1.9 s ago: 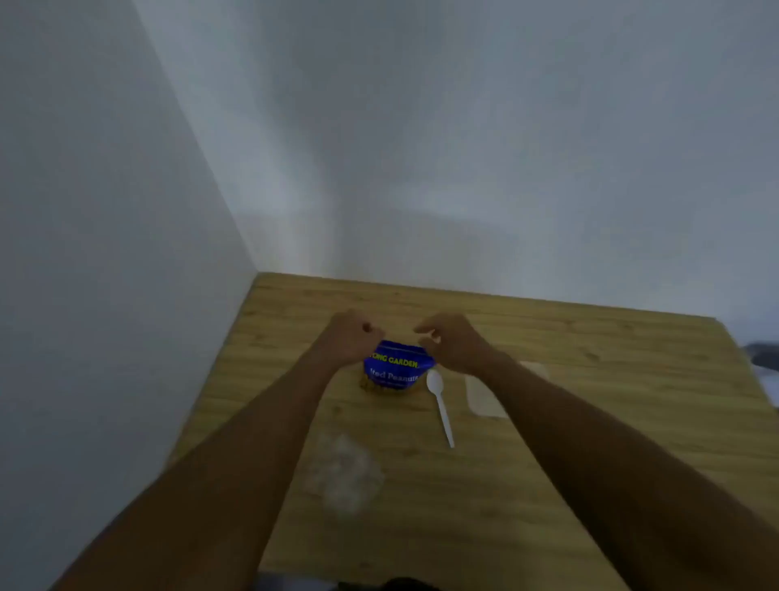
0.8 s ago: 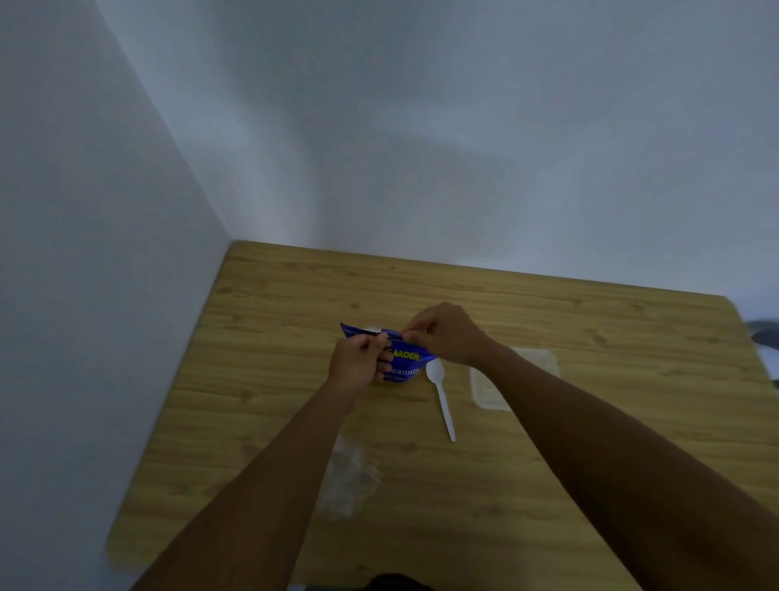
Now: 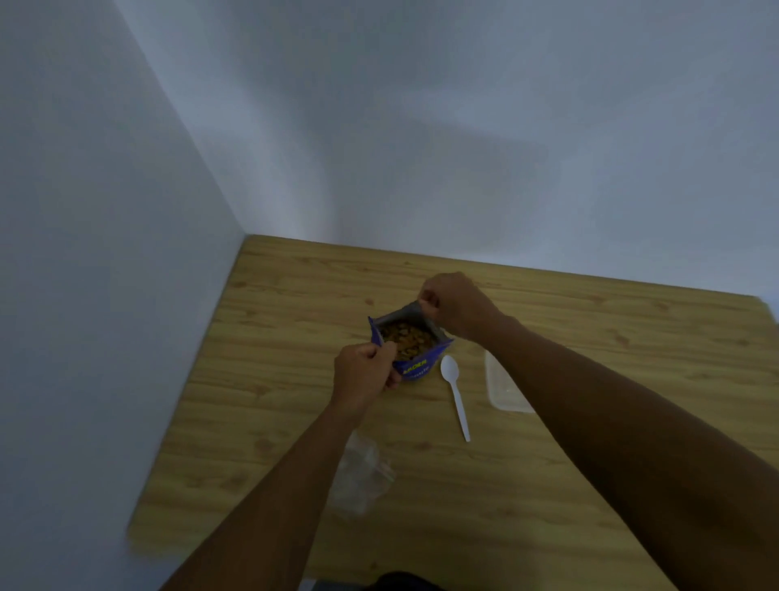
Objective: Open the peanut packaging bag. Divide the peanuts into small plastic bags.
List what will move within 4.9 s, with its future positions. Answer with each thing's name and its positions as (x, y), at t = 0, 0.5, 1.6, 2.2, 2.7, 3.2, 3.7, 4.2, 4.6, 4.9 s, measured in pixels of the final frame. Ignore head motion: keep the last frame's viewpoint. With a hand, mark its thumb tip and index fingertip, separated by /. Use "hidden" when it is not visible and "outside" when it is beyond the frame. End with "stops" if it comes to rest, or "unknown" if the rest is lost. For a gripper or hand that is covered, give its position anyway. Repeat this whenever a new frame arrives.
white plastic spoon: (456, 395) (456, 395) (457, 356) (430, 336) (436, 338) stops
small clear plastic bag: hidden hidden hidden hidden hidden hidden (357, 473) (369, 461) (390, 459) (389, 435)
left hand: (389, 347)/(396, 373) (382, 343)/(389, 368) (371, 321)/(366, 313) (374, 322)/(370, 315) (359, 347)/(359, 347) (351, 470)/(341, 454) (343, 461)/(345, 458) (341, 439)/(339, 444) (387, 441)/(389, 439) (382, 420)/(387, 423)
right hand: (423, 302)/(426, 306) (428, 316)/(427, 311) (456, 377)/(460, 382) (431, 330)/(436, 331) (431, 316)/(446, 305) (368, 465)/(371, 445) (373, 463)/(368, 458) (400, 441)/(393, 445) (410, 427)/(401, 429) (410, 424)/(410, 401)

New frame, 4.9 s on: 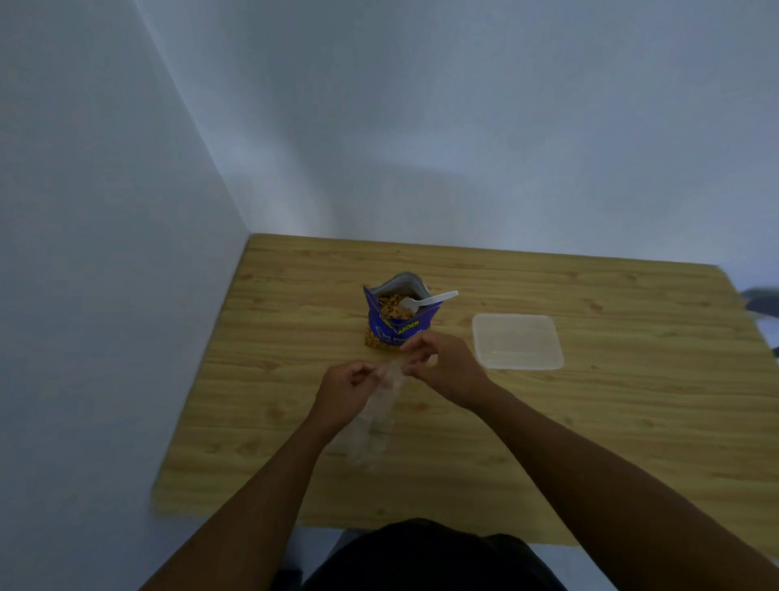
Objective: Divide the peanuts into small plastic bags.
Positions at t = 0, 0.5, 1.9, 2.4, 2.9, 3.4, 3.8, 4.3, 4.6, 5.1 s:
white plastic spoon: (427, 301) (427, 301) (427, 301) (427, 301) (424, 291) (415, 301) (420, 299) (438, 290) (436, 265) (420, 256)
small clear plastic bag: (388, 383) (399, 361) (393, 349) (365, 325) (366, 317) (368, 318) (367, 317) (369, 300) (379, 287) (393, 280)
left hand: (381, 371)/(386, 375) (399, 358)/(400, 366) (413, 365)/(404, 339) (384, 322)/(374, 322) (382, 321)/(370, 315) (385, 324)/(373, 312) (382, 324)/(372, 311) (382, 306)/(373, 293) (392, 295)/(381, 280) (408, 283)/(395, 270)
right hand: (405, 372)/(405, 351) (415, 349)/(402, 354) (404, 353)/(399, 354) (429, 289)/(441, 265) (432, 274)/(430, 281) (421, 287)/(420, 292) (433, 285)/(430, 292) (460, 279)/(462, 284) (462, 251)/(461, 257) (428, 238)/(430, 244)

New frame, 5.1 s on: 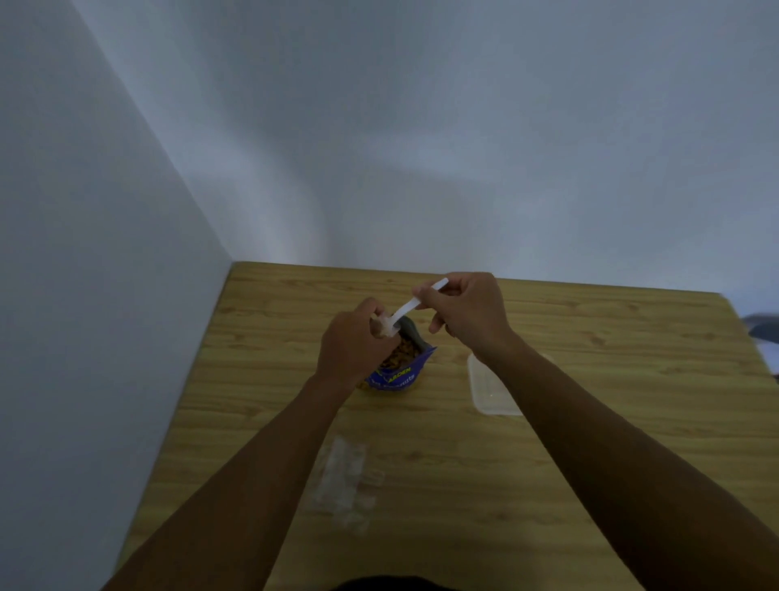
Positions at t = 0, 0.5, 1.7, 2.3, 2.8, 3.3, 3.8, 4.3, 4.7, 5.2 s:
white plastic spoon: (410, 305) (400, 296) (415, 343) (411, 343) (427, 329) (403, 306) (418, 324) (410, 351) stops
small clear plastic bag: (382, 328) (365, 332) (354, 355) (354, 355) (354, 345) (373, 329) (356, 340) (386, 385) (422, 413) (439, 483)
left hand: (398, 332)/(384, 317) (377, 332)/(361, 332) (365, 363)/(358, 350) (364, 363)/(358, 345) (363, 347)/(359, 339) (391, 335)/(377, 325) (373, 348)/(356, 336) (371, 357)/(382, 365) (407, 399)/(415, 402) (426, 463)/(429, 464)
right hand: (419, 288)/(421, 294) (416, 281)/(414, 279) (405, 340)/(402, 344) (430, 332)/(426, 337) (454, 322)/(454, 327) (414, 288)/(413, 294) (429, 305)/(427, 309) (394, 374)/(396, 374) (441, 403)/(441, 410) (453, 464)/(451, 467)

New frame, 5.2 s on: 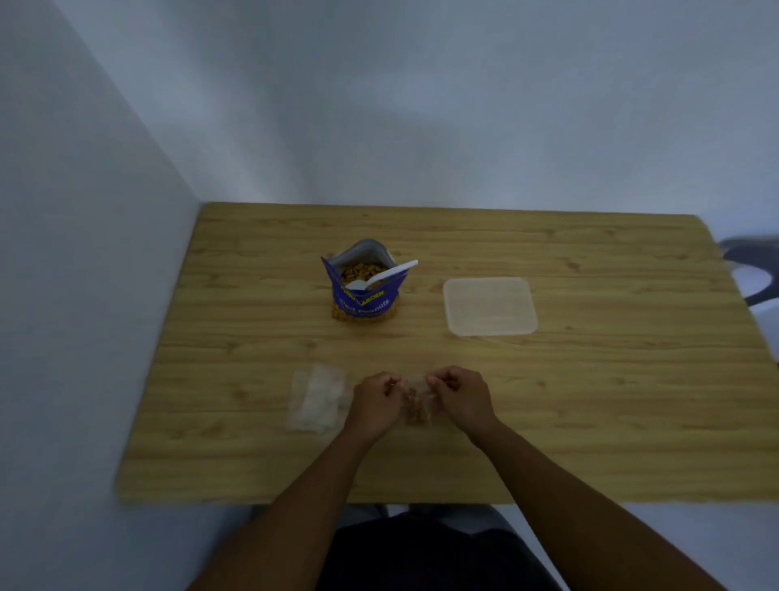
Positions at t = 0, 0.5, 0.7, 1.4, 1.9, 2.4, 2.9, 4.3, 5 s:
white plastic spoon: (381, 275) (381, 275) (381, 275) (381, 275) (381, 275) (381, 275) (381, 275) hidden (364, 266)
small clear plastic bag: hidden hidden (324, 392) (321, 392) (335, 384) (370, 356) (368, 322) (354, 303) (332, 284)
left hand: (402, 382)/(406, 383) (317, 393)/(311, 382) (317, 398)/(307, 379) (314, 400)/(309, 381) (324, 360)/(327, 374) (350, 325)/(351, 342) (363, 311)/(354, 327) (370, 309)/(364, 285) (338, 288)/(334, 268)
right hand: (429, 381)/(426, 384) (374, 387)/(370, 381) (340, 384)/(344, 373) (331, 379)/(326, 377) (344, 371)/(341, 367) (374, 334)/(373, 329) (370, 313)/(375, 326) (364, 295)/(365, 288) (373, 243)/(378, 266)

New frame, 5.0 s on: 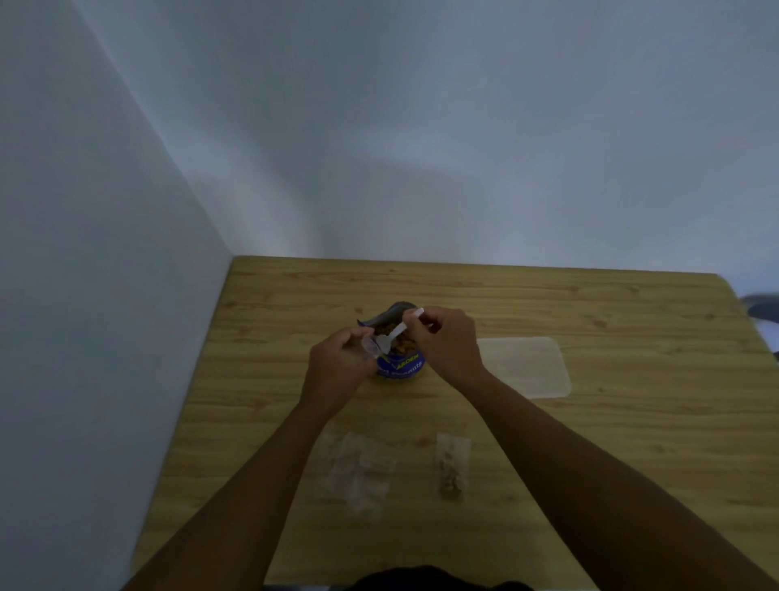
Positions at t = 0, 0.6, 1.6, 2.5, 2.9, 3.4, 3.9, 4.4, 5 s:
white plastic spoon: (399, 329) (414, 330) (403, 338) (439, 307) (409, 301) (428, 280) (418, 334) (412, 337) (417, 333)
small clear plastic bag: (370, 349) (364, 342) (363, 345) (370, 329) (387, 320) (367, 320) (362, 339) stops
left hand: (375, 353)/(372, 332) (369, 349)/(363, 327) (371, 349)/(368, 330) (377, 332)/(369, 314) (393, 330)/(388, 306) (372, 315)/(370, 328) (360, 346)/(356, 350) (366, 348)/(362, 324) (362, 343)/(362, 343)
right hand: (411, 309)/(415, 331) (427, 321)/(422, 321) (418, 325)/(412, 338) (469, 301)/(463, 307) (423, 286)/(417, 286) (454, 264)/(448, 266) (433, 320)/(429, 327) (427, 322)/(421, 333) (443, 323)/(435, 331)

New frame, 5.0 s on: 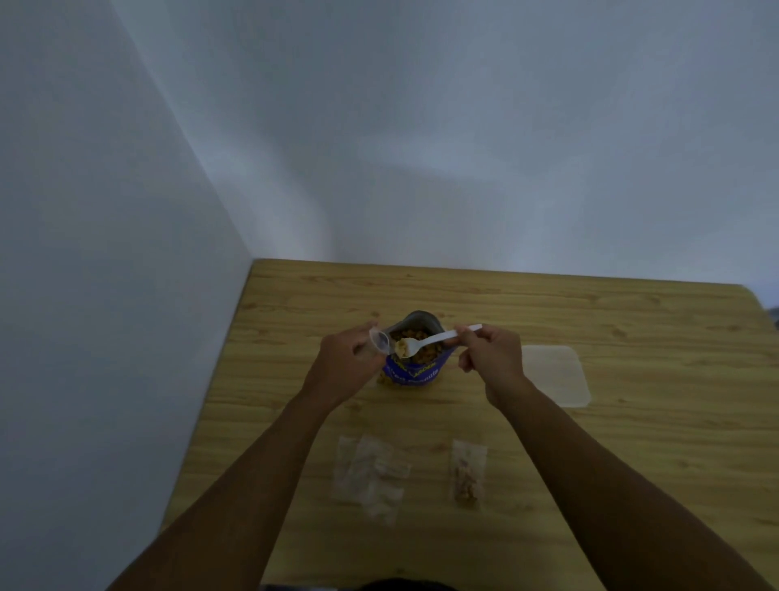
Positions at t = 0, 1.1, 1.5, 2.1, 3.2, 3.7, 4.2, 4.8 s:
white plastic spoon: (437, 338) (437, 298) (464, 280) (445, 341) stops
small clear plastic bag: (379, 342) (409, 320) (401, 332) (426, 372) (465, 470) stops
small clear plastic bag: hidden hidden hidden hidden hidden (385, 468) (390, 474) (432, 437)
left hand: (382, 346)/(381, 347) (416, 327)/(403, 330) (416, 323)/(404, 323) (415, 340)/(429, 344) (420, 451)/(424, 449) (368, 463)/(369, 450) (373, 469)/(377, 457) (416, 424)/(418, 431)
right hand: (463, 329)/(454, 337) (454, 281)/(448, 285) (492, 264)/(483, 267) (434, 342)/(434, 341) (477, 444)/(474, 430) (400, 484)/(405, 467) (405, 469)/(403, 463) (431, 415)/(427, 408)

